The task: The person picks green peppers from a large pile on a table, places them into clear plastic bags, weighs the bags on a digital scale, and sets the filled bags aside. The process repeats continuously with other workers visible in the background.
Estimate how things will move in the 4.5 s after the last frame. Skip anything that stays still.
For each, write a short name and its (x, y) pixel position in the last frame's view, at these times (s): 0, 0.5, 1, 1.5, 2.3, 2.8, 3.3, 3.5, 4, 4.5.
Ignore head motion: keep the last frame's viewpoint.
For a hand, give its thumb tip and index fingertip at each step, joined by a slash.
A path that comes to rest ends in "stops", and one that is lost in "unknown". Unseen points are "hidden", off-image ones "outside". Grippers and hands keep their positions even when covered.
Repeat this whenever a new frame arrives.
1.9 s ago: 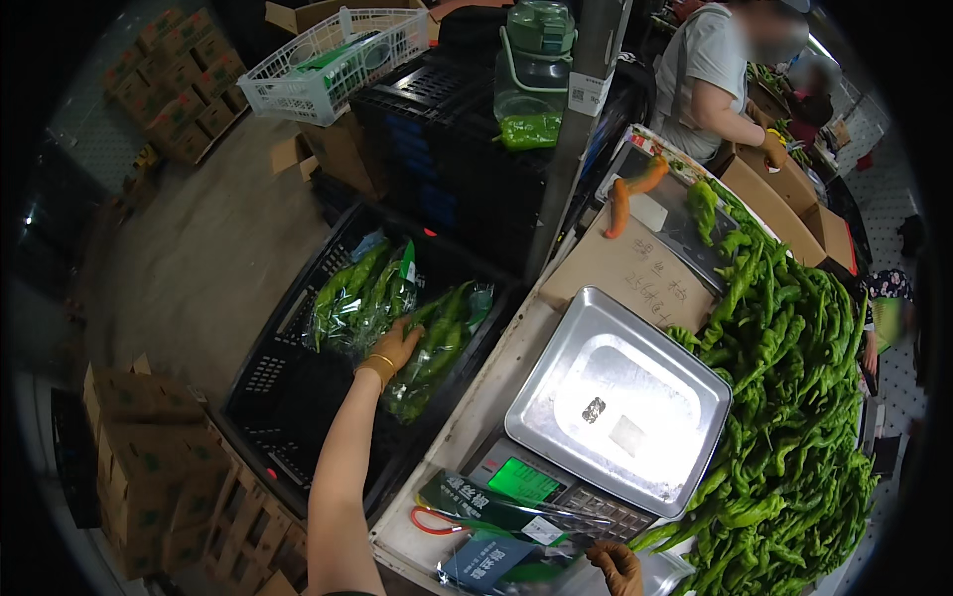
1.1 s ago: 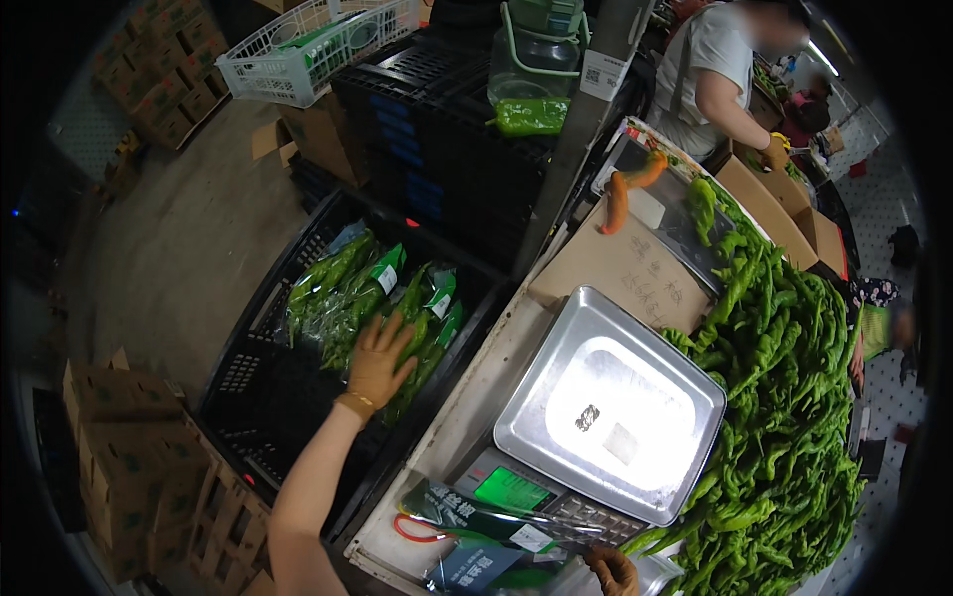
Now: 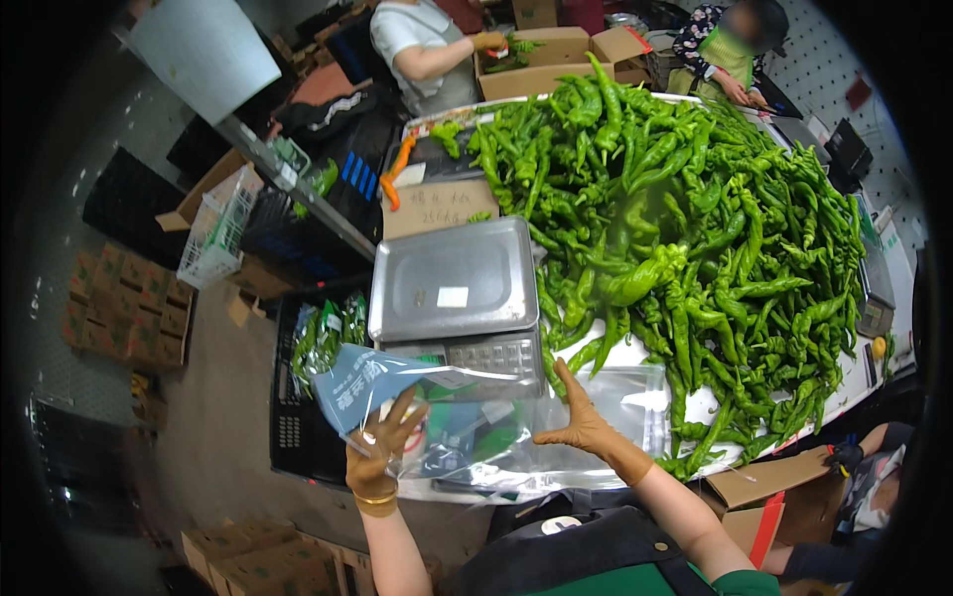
clear plastic bag with blue-green label: (424, 405) (454, 323) (470, 306) (465, 303) (461, 311) (444, 294) stops
pair of twisted green peppers: hidden hidden hidden hidden hidden hidden hidden (820, 235) (811, 231) (754, 237)
left hand: (387, 464)/(384, 432) (405, 312)/(403, 315) (472, 318)/(470, 303) (483, 311)/(468, 284) (457, 421)/(464, 392) (441, 406)/(442, 377) (441, 403)/(452, 373) (448, 398)/(462, 370) (456, 391)/(468, 369) (455, 399)/(471, 372)
right hand: (533, 434)/(559, 360) (553, 360)/(547, 369) (547, 333)/(546, 343) (534, 366)/(535, 381) (526, 382)/(547, 380) (831, 263)/(842, 260) (840, 246)/(850, 231) (824, 271)/(835, 244) (815, 275)/(827, 258) (804, 295)/(809, 243)

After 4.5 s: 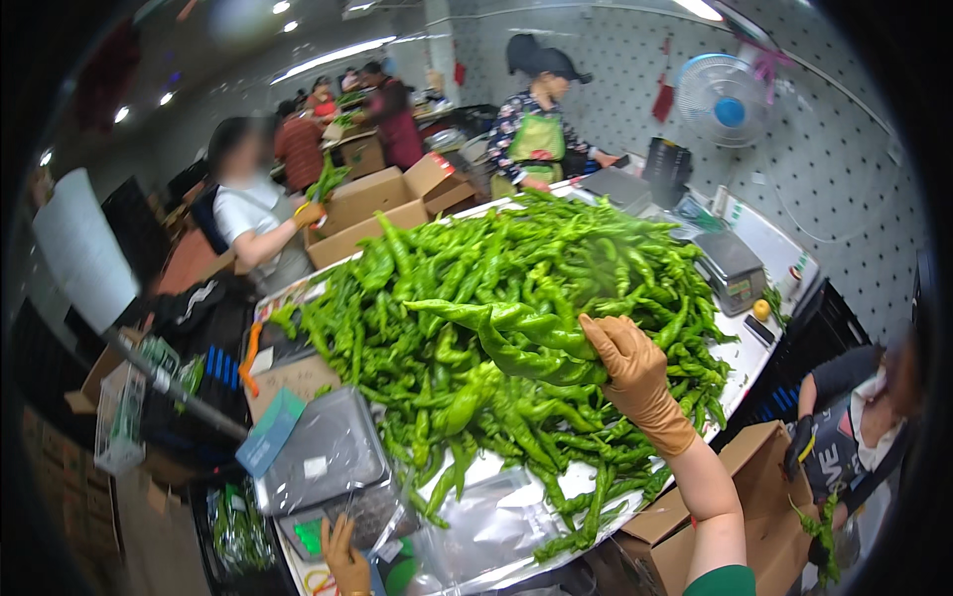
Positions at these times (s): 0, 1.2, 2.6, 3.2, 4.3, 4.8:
clear plastic bag with blue-green label: (316, 469) (333, 469) (360, 473) (345, 480) (353, 475) (353, 475)
pair of twisted green peppers: (529, 340) (420, 526) (385, 490) (355, 473) (333, 454) (333, 454)
left hand: (349, 549)/(352, 524) (384, 551)/(374, 512) (438, 577)/(448, 549) (439, 585)/(443, 559) (386, 563)/(379, 539) (370, 572)/(387, 544)
right hand: (611, 356)/(584, 317) (452, 557)/(437, 545) (408, 508)/(394, 484) (364, 488)/(355, 471) (549, 498)/(555, 494) (639, 479)/(628, 466)

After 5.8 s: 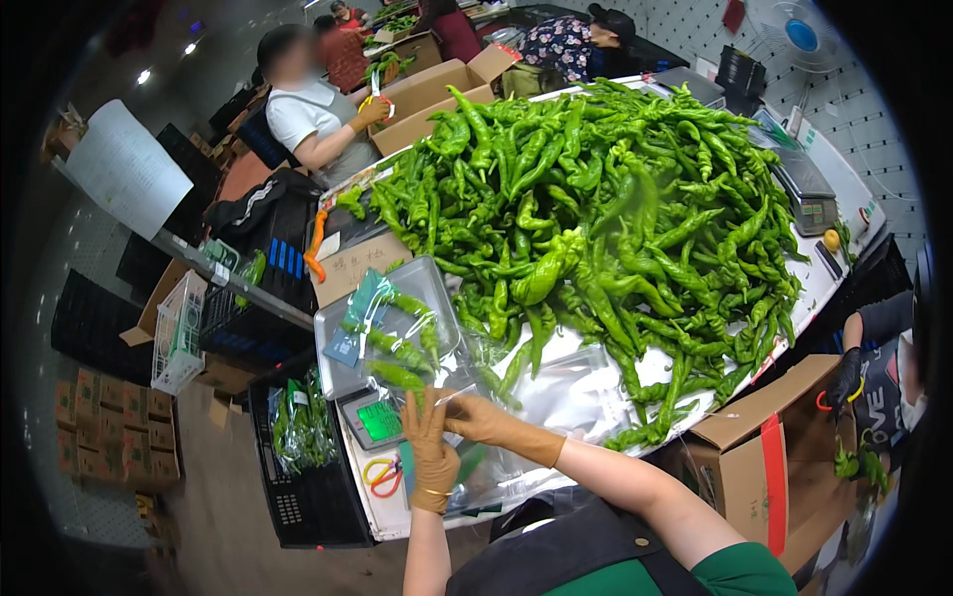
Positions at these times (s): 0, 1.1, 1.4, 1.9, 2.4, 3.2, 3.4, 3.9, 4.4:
clear plastic bag with blue-green label: (402, 346) (384, 349) (365, 348) (389, 356) stops
long green pepper: (408, 380) (376, 368) (346, 346) (352, 352) stops
slender wrinkled green pepper: hidden hidden hidden (588, 299) (561, 383) (520, 393) (507, 388) (496, 387) (556, 380)
thick twisted green pepper: hidden hidden hidden hidden hidden (627, 311) (545, 379) (509, 363) (582, 364)
left hand: (437, 442)/(444, 397) (425, 439)/(432, 398) (424, 433)/(426, 390) (429, 450)/(437, 420) (565, 385)/(565, 361) (508, 378)/(534, 349) (512, 393)/(544, 362) (511, 412)/(515, 380) (451, 444)/(449, 427)
right hand: (441, 425)/(430, 390) (389, 391)/(400, 382) (364, 371)/(375, 365) (603, 340)/(597, 333) (606, 359)/(604, 307) (668, 362)/(644, 350) (577, 431)/(559, 406) (536, 465)/(518, 373) (591, 351)/(546, 343)

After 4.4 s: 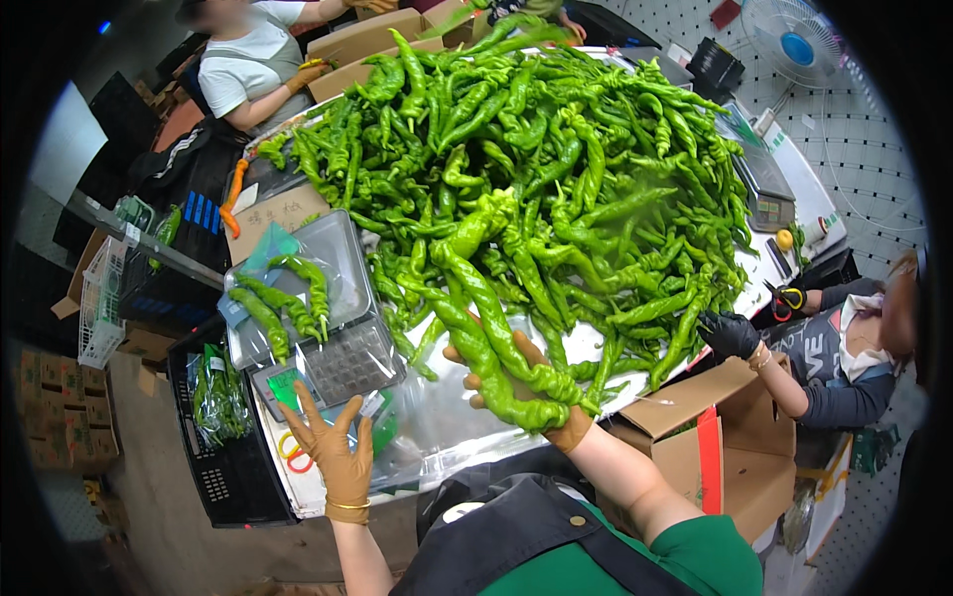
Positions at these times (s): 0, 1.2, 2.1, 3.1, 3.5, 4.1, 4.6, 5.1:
slender wrinkled green pepper: (476, 355) (370, 382) (303, 336) (284, 318) stops
thick twisted green pepper: (506, 340) (381, 363) (316, 317) (301, 304) stops
long green pepper with curled end: hidden hidden hidden (557, 249) (623, 268) (415, 356) (432, 369) (384, 388)
long straight green pepper: hidden hidden hidden hidden hidden (665, 341) (472, 351) (394, 366)
left hand: (363, 421)/(360, 403) (351, 403)/(351, 355) (353, 413)/(353, 363) (342, 431)/(342, 384) (476, 434)/(497, 410) (420, 360)/(441, 336) (434, 375)/(459, 352) (380, 373)/(390, 346)
right hand: (518, 327)/(467, 314) (393, 407)/(369, 359) (336, 366)/(315, 320) (508, 359)/(503, 336) (661, 283)/(652, 265) (668, 341)/(663, 337) (455, 360)/(450, 320) (483, 363)/(461, 349)

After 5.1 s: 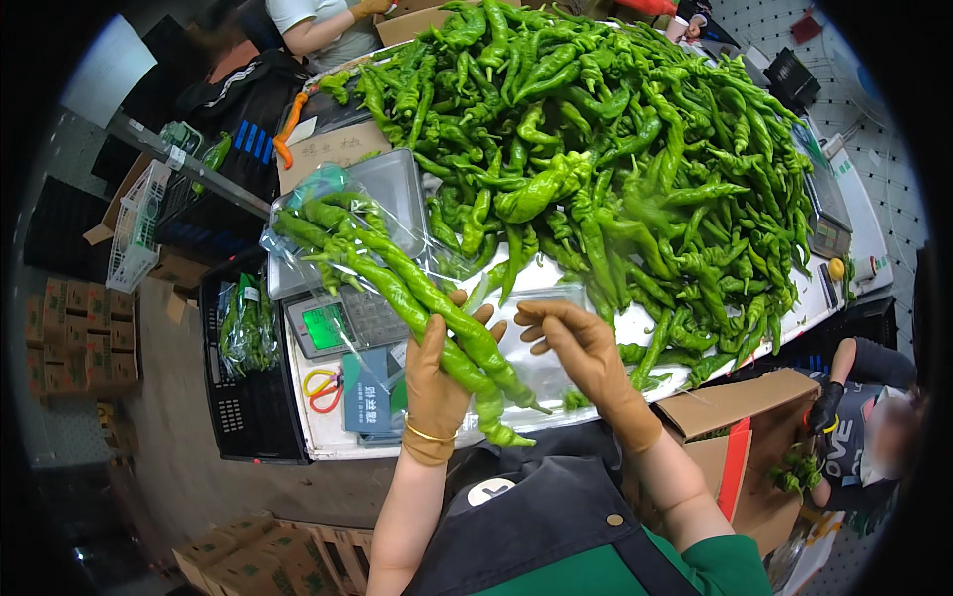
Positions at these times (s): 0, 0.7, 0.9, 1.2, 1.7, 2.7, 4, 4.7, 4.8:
clear plastic bag with blue-green label: (350, 253) (350, 253) (350, 253) (350, 253) (346, 250) (336, 244) (331, 253) (329, 242) (324, 244)
long green pepper with curled end: (432, 335) (492, 311) (503, 306) (501, 300) (493, 380) (467, 338) (301, 280) (277, 263) (290, 259)
long straight green pepper: (447, 313) (508, 294) (525, 291) (526, 281) (504, 361) (480, 318) (321, 259) (304, 239) (299, 234)
left hand: (432, 319)/(445, 291) (411, 347)/(371, 304) (368, 344)/(346, 315) (413, 354)/(417, 344) (385, 343)/(385, 297) (375, 344)/(369, 294) (381, 351)/(377, 295) (389, 341)/(384, 288) (387, 345)/(383, 293)
right hand: (544, 325)/(523, 306) (557, 333)/(504, 323) (576, 332)/(516, 328) (583, 345)/(519, 329) (564, 412)/(528, 367) (517, 372)/(499, 318) (365, 330)/(368, 308) (338, 290)/(316, 257) (329, 286)/(313, 248)

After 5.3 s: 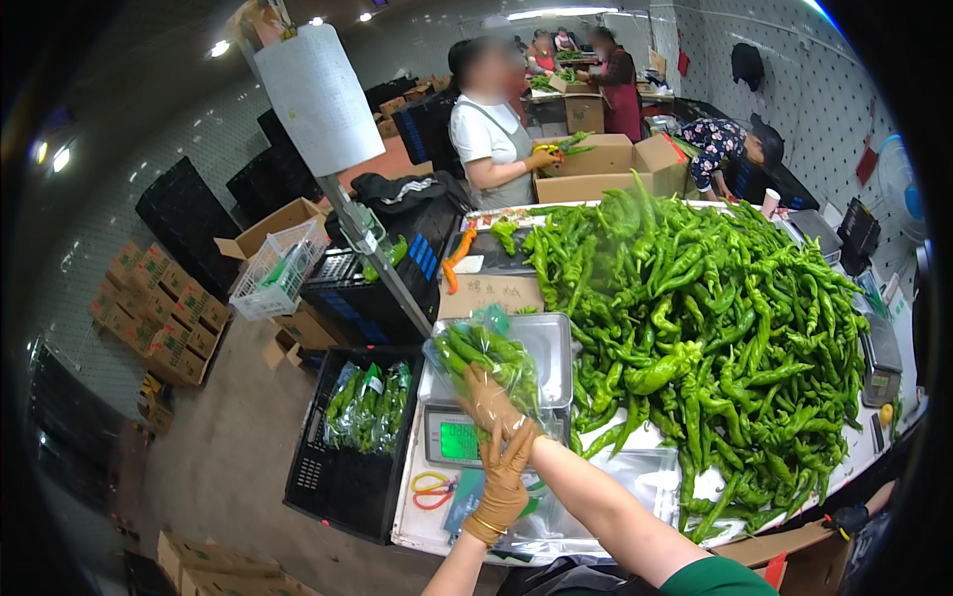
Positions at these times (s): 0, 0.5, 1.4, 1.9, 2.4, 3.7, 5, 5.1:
clear plastic bag with blue-green label: (488, 375) (484, 382) (497, 354) (499, 364) (505, 365) (519, 382) (496, 393) (496, 393)
long straight green pepper: (474, 359) (470, 389) stops
left hand: (516, 473)/(536, 430) (520, 491)/(541, 446) (536, 485)/(553, 460) (532, 478)/(546, 448) (530, 479)/(546, 445) (505, 476)/(526, 445) (525, 522)/(541, 506) (520, 504)/(516, 479)
right hand: (463, 398)/(466, 370) (506, 412)/(509, 383) (494, 406)/(495, 373) (502, 406)/(513, 370) (510, 400)/(516, 382) (542, 480)/(542, 463) (788, 416)/(804, 400) (771, 426)/(786, 403)

